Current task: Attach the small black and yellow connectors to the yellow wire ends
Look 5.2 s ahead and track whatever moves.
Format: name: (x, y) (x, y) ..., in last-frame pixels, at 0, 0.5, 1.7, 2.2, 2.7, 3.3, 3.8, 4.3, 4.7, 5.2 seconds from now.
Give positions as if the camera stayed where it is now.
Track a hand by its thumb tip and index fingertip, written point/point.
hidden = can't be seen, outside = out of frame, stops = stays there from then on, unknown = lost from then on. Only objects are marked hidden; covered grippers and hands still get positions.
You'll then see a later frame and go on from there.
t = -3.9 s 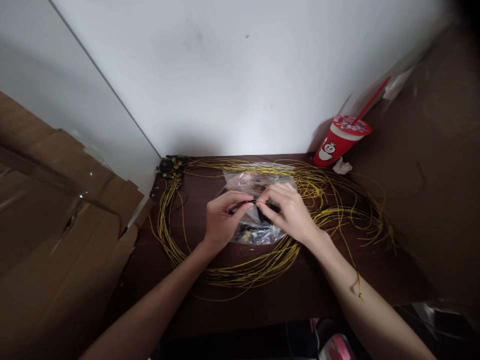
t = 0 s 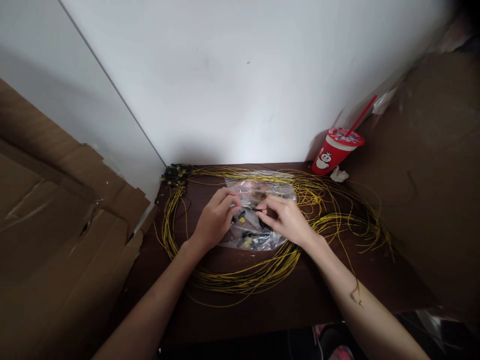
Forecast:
small black connector: (258, 210) (259, 209) (269, 196) (259, 208) (265, 198) (299, 182) (266, 203) (251, 209) (249, 204) (219, 185)
yellow wire with yellow tip: (325, 198) (327, 199) (319, 193) (315, 198) (299, 197) (255, 188) (253, 199) (271, 199) (275, 199) (270, 185)
left hand: (237, 205)/(240, 209) (241, 207)/(242, 198) (193, 175)/(198, 185) (248, 211)/(245, 216) (204, 178)/(199, 196) (181, 178)/(181, 193) (228, 195)/(229, 181) (248, 211)/(250, 211) (242, 206)/(246, 205) (214, 188)/(218, 187)
right hand: (259, 213)/(257, 213) (260, 212)/(258, 212) (272, 201)/(270, 198) (258, 213)/(254, 208) (269, 202)/(266, 199) (296, 185)/(296, 181) (267, 206)/(267, 204) (283, 190)/(279, 188) (287, 192)/(281, 206) (301, 185)/(299, 202)

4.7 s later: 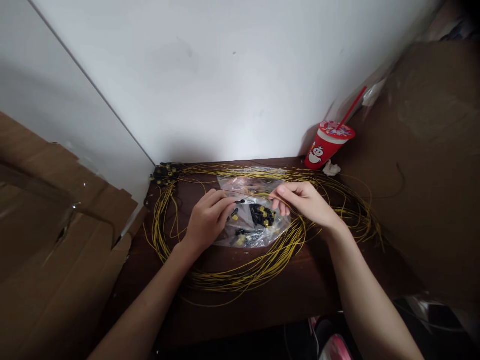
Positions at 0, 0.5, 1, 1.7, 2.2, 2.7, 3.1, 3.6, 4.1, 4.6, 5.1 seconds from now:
small black connector: (240, 202) (209, 184) (229, 197) (245, 208) (254, 199) (267, 193) (269, 193) (253, 198) (245, 203) (244, 205) (245, 209)
yellow wire with yellow tip: (266, 196) (260, 182) (268, 182) (241, 208) (237, 197) (238, 191) (229, 190) (204, 184) (184, 183) stops
left hand: (233, 205)/(237, 203) (203, 187)/(207, 186) (223, 200)/(226, 200) (237, 211)/(239, 208) (213, 193)/(210, 197) (203, 189)/(202, 196) (191, 186)/(191, 193) (226, 197)/(232, 188) (244, 207)/(244, 201) (243, 208)/(243, 204) (245, 211)/(247, 215)
right hand: (277, 189)/(272, 203) (291, 181)/(290, 198) (308, 166)/(308, 165) (246, 212)/(243, 207) (258, 203)/(256, 201) (267, 195)/(266, 194) (271, 195)/(269, 195) (258, 201)/(249, 198) (250, 205)/(247, 205) (248, 206)/(248, 209) (248, 209)/(248, 213)

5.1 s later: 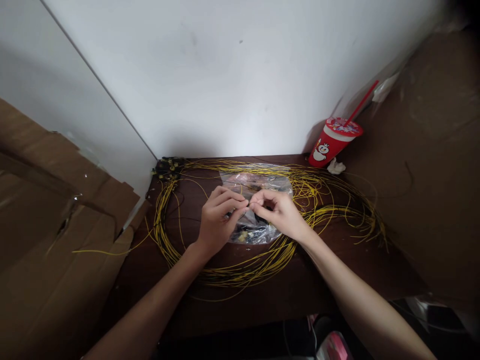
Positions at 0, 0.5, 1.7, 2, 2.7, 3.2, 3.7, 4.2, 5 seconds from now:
small black connector: (248, 205) (246, 199) (242, 195) (243, 196) (245, 199) (245, 203) (245, 206) (246, 202) (243, 205)
left hand: (248, 206)/(250, 211) (244, 203)/(245, 196) (244, 198)/(244, 192) (247, 200)/(245, 197) (250, 205)/(245, 202) (249, 206)/(246, 207) (249, 208)/(246, 214) (249, 205)/(249, 200) (247, 208)/(254, 205)
right hand: (251, 205)/(251, 209) (254, 195)/(251, 198) (267, 195)/(265, 197) (268, 189)/(266, 188) (251, 203)/(248, 199) (250, 205)/(248, 204) (248, 207)/(248, 208) (250, 204)/(248, 197) (264, 205)/(256, 207)

